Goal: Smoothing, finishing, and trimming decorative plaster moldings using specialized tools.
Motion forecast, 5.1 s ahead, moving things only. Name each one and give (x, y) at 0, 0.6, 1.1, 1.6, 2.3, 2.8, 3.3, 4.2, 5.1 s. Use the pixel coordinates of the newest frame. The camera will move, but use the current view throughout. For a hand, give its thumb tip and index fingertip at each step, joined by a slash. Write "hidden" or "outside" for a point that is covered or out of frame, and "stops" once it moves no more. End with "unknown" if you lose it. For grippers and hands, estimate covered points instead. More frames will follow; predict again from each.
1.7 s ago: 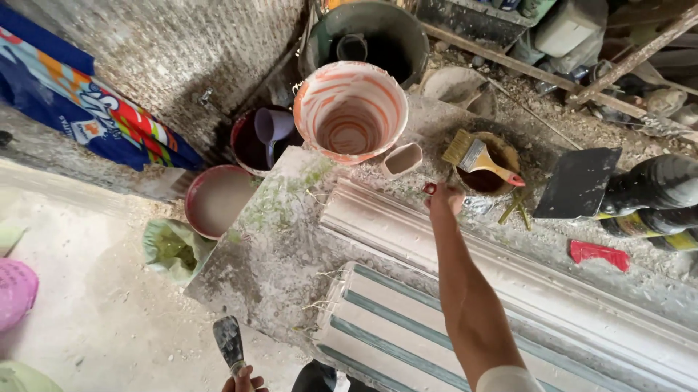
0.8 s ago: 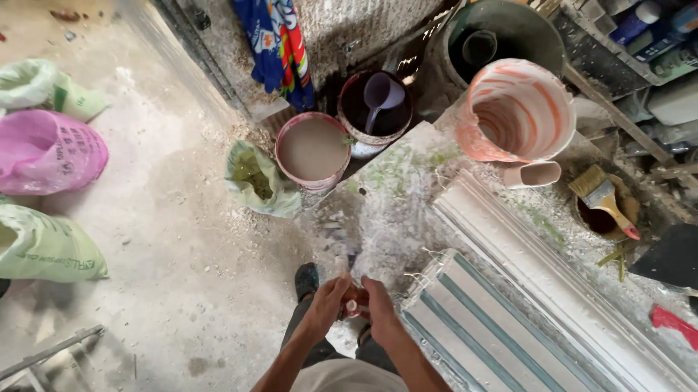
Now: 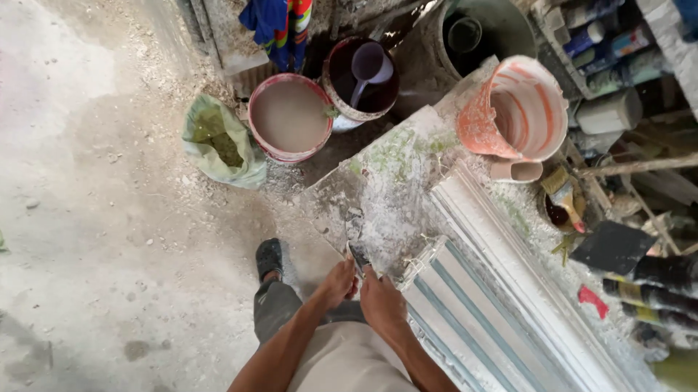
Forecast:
scraper with black and yellow handle: (363, 265) (368, 252) (359, 227) (358, 263) (366, 232) (364, 266) (359, 246) (374, 248) (374, 242)
left hand: (351, 255)/(357, 277) (354, 255)/(361, 277) (356, 259)/(363, 277) (357, 258)/(365, 275) (355, 259)/(361, 278) (353, 258)/(359, 277) (351, 261)/(358, 281) (360, 269)/(361, 289) (364, 273)/(363, 298)
right hand: (366, 278)/(367, 262) (369, 259)/(373, 256) (361, 259)/(367, 249) (356, 273)/(361, 262) (367, 259)/(368, 246) (369, 276)/(370, 263) (357, 269)/(363, 257) (375, 274)/(377, 263) (374, 270)/(377, 259)

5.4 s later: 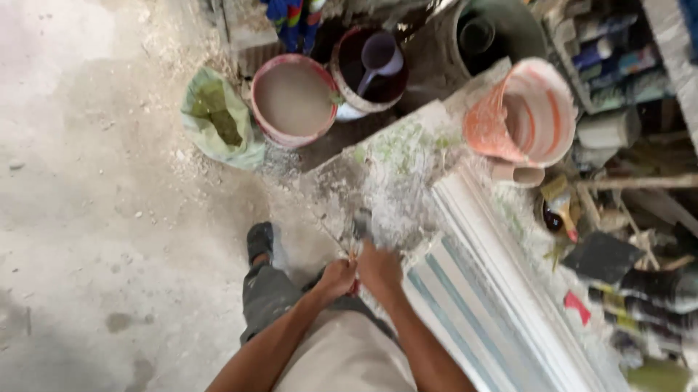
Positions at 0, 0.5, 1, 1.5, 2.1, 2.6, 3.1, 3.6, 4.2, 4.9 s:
putty knife with red-tipped wooden handle: (357, 242) (353, 238) (353, 235) (356, 237) (330, 225) (336, 199) (333, 199) (336, 199) (288, 210) (254, 197)
scraper with black and yellow handle: (364, 238) (359, 257) (366, 226) (372, 243) (376, 239) (361, 239) (359, 238) (370, 229) (377, 229) (331, 155)
left hand: (356, 261)/(354, 284) (354, 255)/(351, 281) (354, 254)/(353, 279) (356, 254)/(356, 277) (327, 228)/(306, 228) (335, 200)/(319, 177) (335, 196)/(317, 169) (335, 196)/(318, 173) (269, 227)/(269, 235) (245, 229)/(257, 233)
right hand: (362, 263)/(367, 256) (357, 266)/(363, 251) (363, 250)/(369, 238) (368, 263)/(374, 250) (383, 256)/(381, 241) (364, 259)/(360, 241) (360, 252)/(359, 234) (374, 245)/(373, 230) (377, 247)/(381, 227) (346, 160)/(345, 152)

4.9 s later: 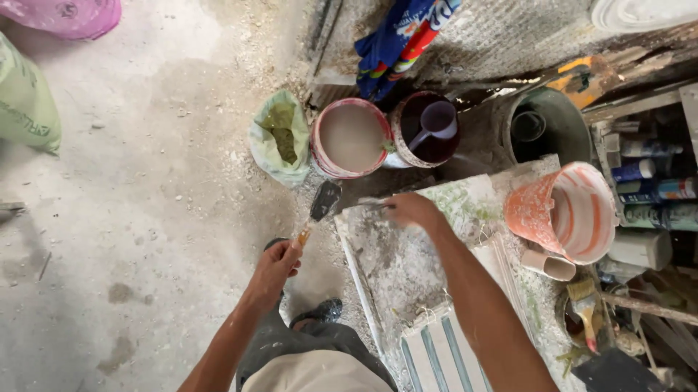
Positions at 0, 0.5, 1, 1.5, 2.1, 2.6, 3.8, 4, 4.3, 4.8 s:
putty knife with red-tipped wooden handle: (312, 221) (298, 237) (334, 219) (363, 267) (362, 265) (372, 242) (359, 247) (355, 250) (358, 254) (364, 257)
scraper with black and yellow handle: (383, 204) (390, 226) (389, 225) (386, 291) (400, 292) (395, 279) (395, 257) (393, 262) (394, 264) (388, 275)
left hand: (296, 247)/(302, 254) (283, 256)/(289, 266) (322, 239)/(324, 245) (352, 269)/(349, 274) (351, 266)/(349, 276) (349, 262)/(345, 268) (352, 269)/(338, 278) (341, 273)/(334, 271) (349, 275)/(338, 277) (351, 276)/(340, 283)
right hand: (396, 212)/(395, 205) (396, 222)/(391, 235) (391, 238)/(400, 222) (381, 300)/(383, 294) (384, 296)/(385, 303) (381, 287)/(383, 296) (383, 265)/(384, 272) (385, 267)/(389, 270) (384, 267)/(387, 272) (381, 276)/(383, 286)

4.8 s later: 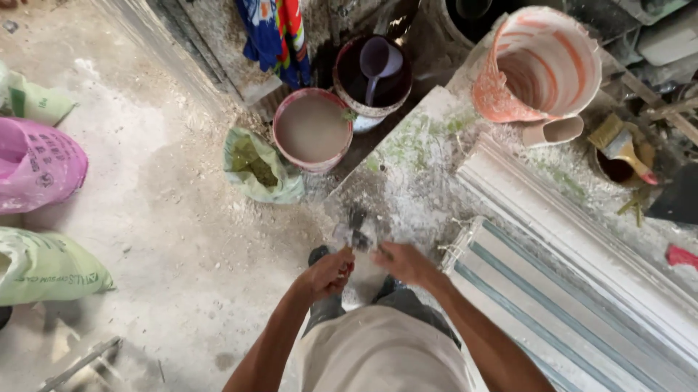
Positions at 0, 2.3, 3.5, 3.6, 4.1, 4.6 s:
putty knife with red-tipped wooden handle: (353, 241) hidden (529, 242) (513, 232) (526, 243) (461, 200)
scraper with black and yellow handle: (371, 248) (661, 236) stops
right hand: (379, 248)/(389, 253) (639, 242)/(626, 242) (521, 234)/(524, 247) (504, 225)/(508, 238) (512, 237)/(520, 239) (460, 196)/(465, 203)

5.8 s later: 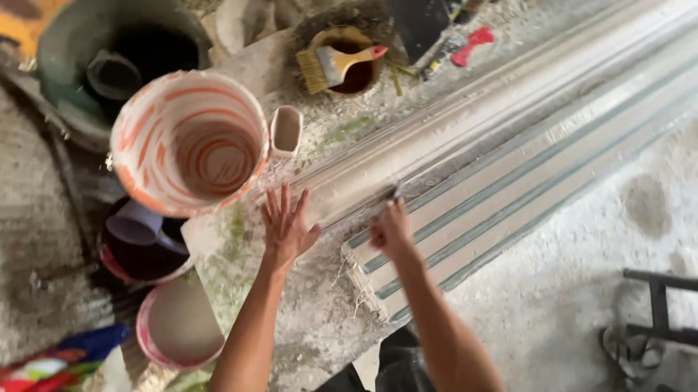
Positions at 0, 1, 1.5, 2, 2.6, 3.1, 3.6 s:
putty knife with red-tipped wooden handle: (393, 209) (448, 175) (548, 114) (534, 122) (621, 68) (625, 68) outside
left hand: (317, 227)/(304, 192) (323, 236)/(305, 193) (336, 213)/(317, 180) (467, 126)/(455, 101) (477, 116)/(468, 86) (570, 68)/(560, 38) (621, 42)/(614, 17)
right hand: (388, 204)/(387, 209) (447, 168)/(453, 162) (551, 103)/(543, 99) (546, 109)/(525, 120) (626, 58)/(619, 59) (635, 56)/(626, 60) outside/(689, 18)

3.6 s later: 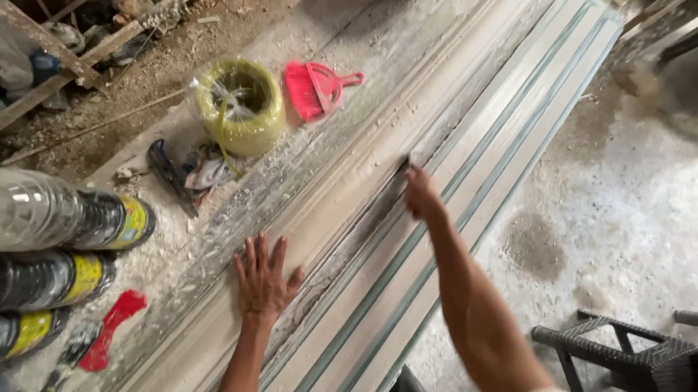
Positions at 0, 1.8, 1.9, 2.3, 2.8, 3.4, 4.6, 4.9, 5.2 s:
putty knife with red-tipped wooden handle: (413, 176) (483, 94) (492, 79) (496, 66) (488, 72) (485, 73) (544, 1) (508, 40) outside
left hand: (300, 266)/(282, 236) (378, 153)/(359, 127) (378, 151)/(359, 126) (380, 150)/(360, 124) (428, 98)/(402, 78) (440, 80)/(414, 63) (433, 78)/(412, 62) (442, 71)/(425, 55) (473, 42)/(450, 27)
right hand: (407, 177)/(407, 169) (466, 108)/(461, 94) (464, 85)/(450, 86) (491, 63)/(485, 64) (489, 63)/(491, 59) (489, 67)/(494, 62) outside (510, 33)/(513, 29) outside

